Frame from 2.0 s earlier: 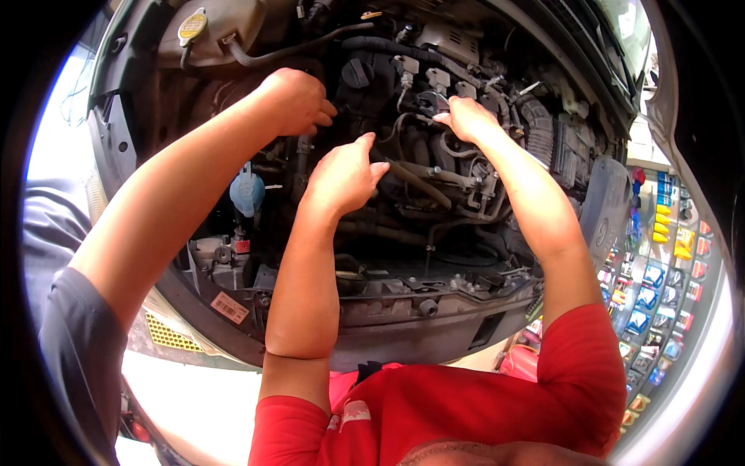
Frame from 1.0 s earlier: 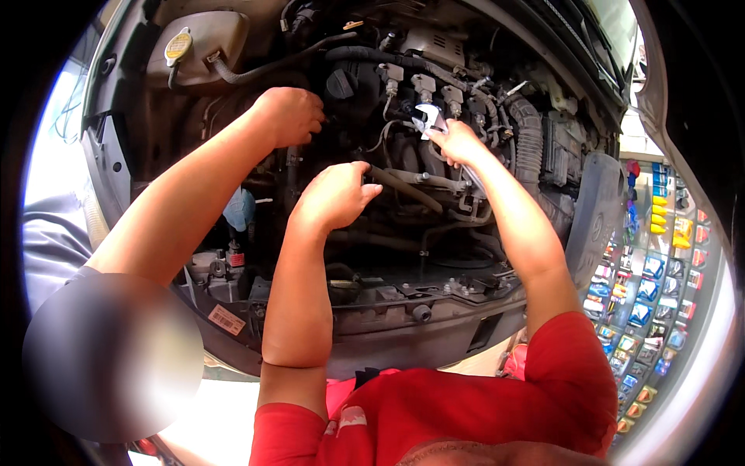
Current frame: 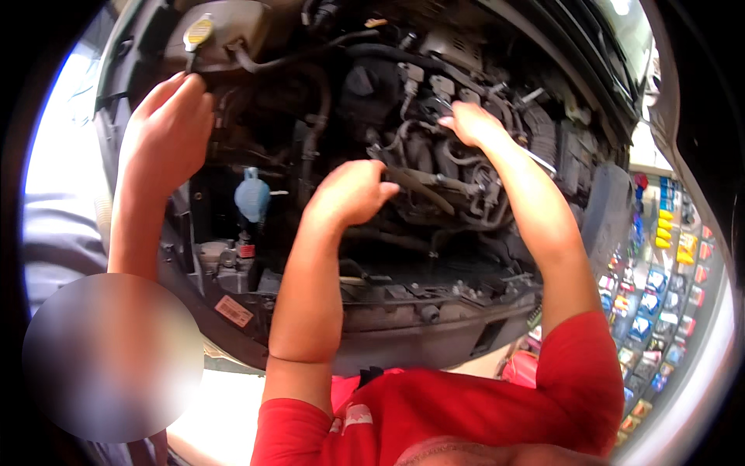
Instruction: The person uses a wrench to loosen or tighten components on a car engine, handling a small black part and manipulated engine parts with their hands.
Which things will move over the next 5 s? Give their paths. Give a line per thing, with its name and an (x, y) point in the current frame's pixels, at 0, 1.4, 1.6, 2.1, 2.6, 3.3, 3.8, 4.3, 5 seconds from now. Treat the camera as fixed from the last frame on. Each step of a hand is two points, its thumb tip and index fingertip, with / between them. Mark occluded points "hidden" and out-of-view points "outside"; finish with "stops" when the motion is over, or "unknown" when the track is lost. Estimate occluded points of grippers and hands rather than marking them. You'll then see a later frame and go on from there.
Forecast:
silver adjustable wrench: (443, 111) (394, 110) (397, 105) (464, 103) (451, 110) (448, 116) (443, 125) (447, 118) (445, 119)
left hand: (395, 190)/(381, 177) (406, 199)/(390, 193) (409, 201)/(393, 193) (405, 196)/(390, 186) stops
right hand: (444, 122)/(459, 117) (403, 121)/(417, 115) (404, 117)/(418, 111) (457, 113)/(474, 122) (455, 124)/(467, 116) (441, 123)/(462, 125) (434, 124)/(437, 142) (446, 126)/(461, 126) (437, 125)/(449, 143)

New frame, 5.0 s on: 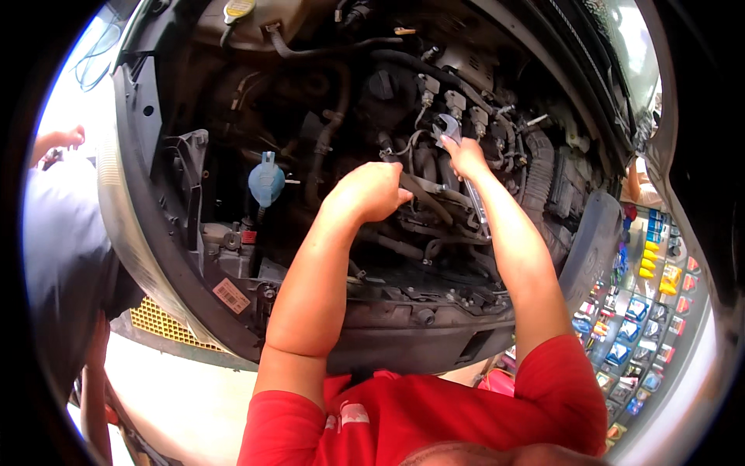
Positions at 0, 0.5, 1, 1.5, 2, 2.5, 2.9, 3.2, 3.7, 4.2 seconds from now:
silver adjustable wrench: (449, 133) (390, 133) (510, 155) (471, 104) (490, 126) (456, 133) (449, 132) (445, 133) (440, 137) (401, 137)
left hand: (404, 197)/(392, 173) (391, 197)/(372, 178) (398, 198)/(382, 175) (397, 198)/(381, 177) (396, 198)/(383, 178) (400, 199)/(386, 180) (401, 200)/(388, 183) (401, 201)/(389, 185) (403, 198)/(390, 183) (394, 201)/(379, 187)
right hand: (441, 138)/(451, 156) (393, 150)/(408, 144) (499, 162)/(507, 172) (465, 111)/(482, 119) (486, 138)/(497, 146) (455, 142)/(465, 140) (448, 139)/(459, 143) (439, 136)/(448, 154) (433, 137)/(430, 153) (403, 152)/(414, 149)

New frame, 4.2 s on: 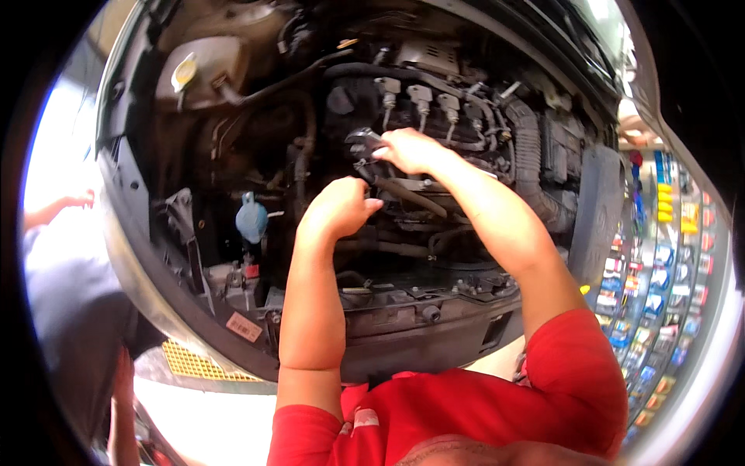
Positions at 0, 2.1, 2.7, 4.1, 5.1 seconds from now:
silver adjustable wrench: (371, 142) (417, 122) stops
right hand: (376, 157)/(388, 150) (417, 131)/(432, 129) (408, 131)/(427, 148) (411, 132)/(431, 136) (402, 131)/(420, 157)

